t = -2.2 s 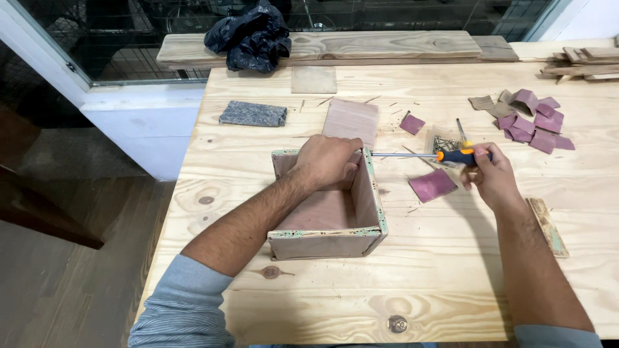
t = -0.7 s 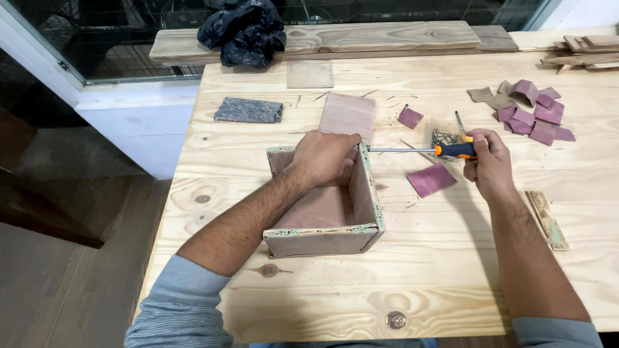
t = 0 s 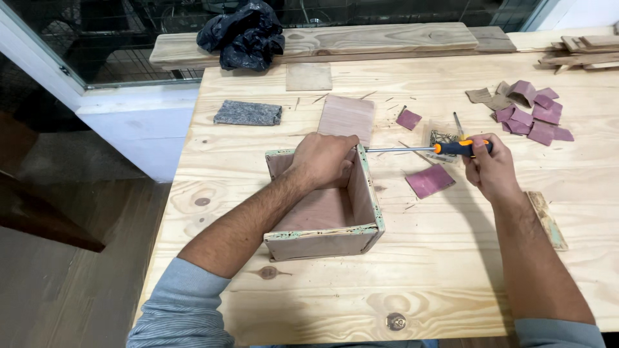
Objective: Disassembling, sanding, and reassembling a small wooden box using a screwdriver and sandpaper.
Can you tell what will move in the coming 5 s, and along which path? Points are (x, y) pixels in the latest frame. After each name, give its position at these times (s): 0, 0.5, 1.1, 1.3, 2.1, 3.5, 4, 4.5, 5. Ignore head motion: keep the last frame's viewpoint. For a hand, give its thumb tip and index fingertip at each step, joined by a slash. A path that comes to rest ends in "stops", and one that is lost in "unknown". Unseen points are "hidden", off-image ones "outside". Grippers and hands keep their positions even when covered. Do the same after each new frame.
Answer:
blue and orange screwdriver: (434, 148) (433, 146) (451, 158) (430, 163) (405, 187) stops
left hand: (344, 163)/(345, 151) (345, 163)/(344, 150) (346, 165)/(344, 151) (345, 165)/(348, 143) (344, 166)/(347, 144) (298, 192)/(285, 178) stops
right hand: (477, 136)/(472, 140) (477, 137)/(475, 138) (502, 137)/(504, 149) (472, 157)/(477, 161) (439, 146)/(437, 144) (362, 183)/(357, 181) (357, 185)/(353, 182) (353, 180)/(350, 166) (360, 177)/(359, 178)

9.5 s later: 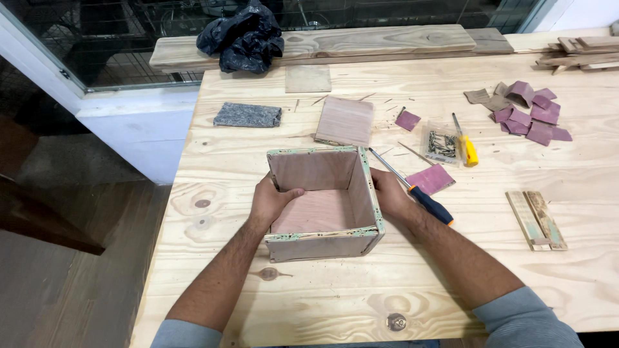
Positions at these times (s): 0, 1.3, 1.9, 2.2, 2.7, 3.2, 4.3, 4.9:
right hand: (357, 184)/(356, 184) (370, 180)/(366, 176) (372, 179)/(368, 173) (383, 165)/(379, 159) (450, 148)/(447, 148) (403, 161)/(400, 150) (370, 170)/(367, 169) (370, 174)/(368, 173)

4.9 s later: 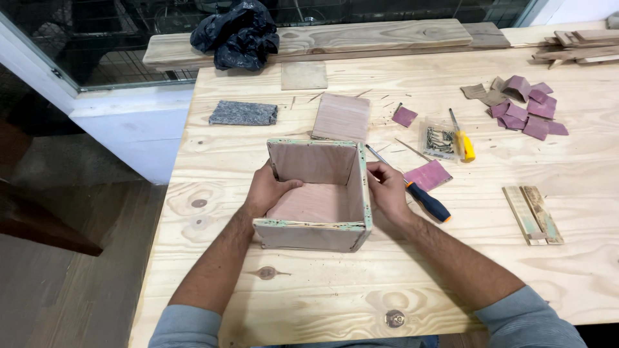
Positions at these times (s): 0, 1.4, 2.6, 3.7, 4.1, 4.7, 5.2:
small open wooden box: (315, 197) (294, 199) (300, 195) stops
blue and orange screwdriver: (406, 183) (406, 183) (406, 183) (430, 169) (423, 174) stops
small metal screw: hidden (349, 190) (355, 171) stops
left hand: (304, 179)/(283, 168) (299, 181)/(277, 167) (295, 181)/(270, 171) (286, 179)/(276, 170) (289, 177)/(275, 168) (288, 177)/(272, 170) (285, 174)/(269, 165)
right hand: (364, 171)/(362, 170) (353, 187)/(354, 183) (364, 161)/(360, 188) (462, 170)/(467, 165) (456, 174)/(459, 166) (453, 175)/(455, 170) (454, 183)/(460, 173)

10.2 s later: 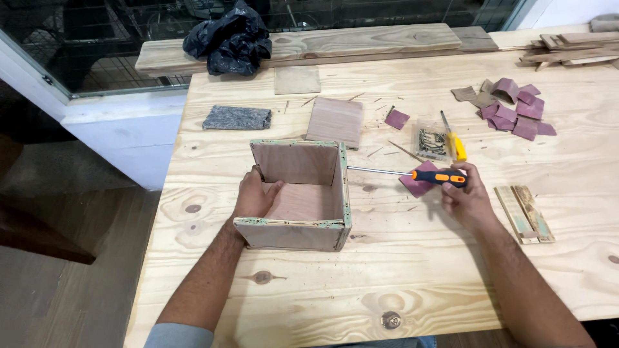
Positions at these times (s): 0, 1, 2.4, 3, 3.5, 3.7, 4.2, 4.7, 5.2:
blue and orange screwdriver: (411, 174) (410, 175) (407, 177) (410, 176) (408, 175) (406, 176) (406, 178) (403, 184) (403, 185)
right hand: (442, 187)/(450, 168) (447, 181)/(447, 172) (451, 176)/(444, 189) (454, 174)/(450, 175) (446, 166)/(446, 179) (448, 172)/(441, 185) (451, 171)/(447, 189) (436, 186)/(438, 199) (424, 184)/(427, 194)

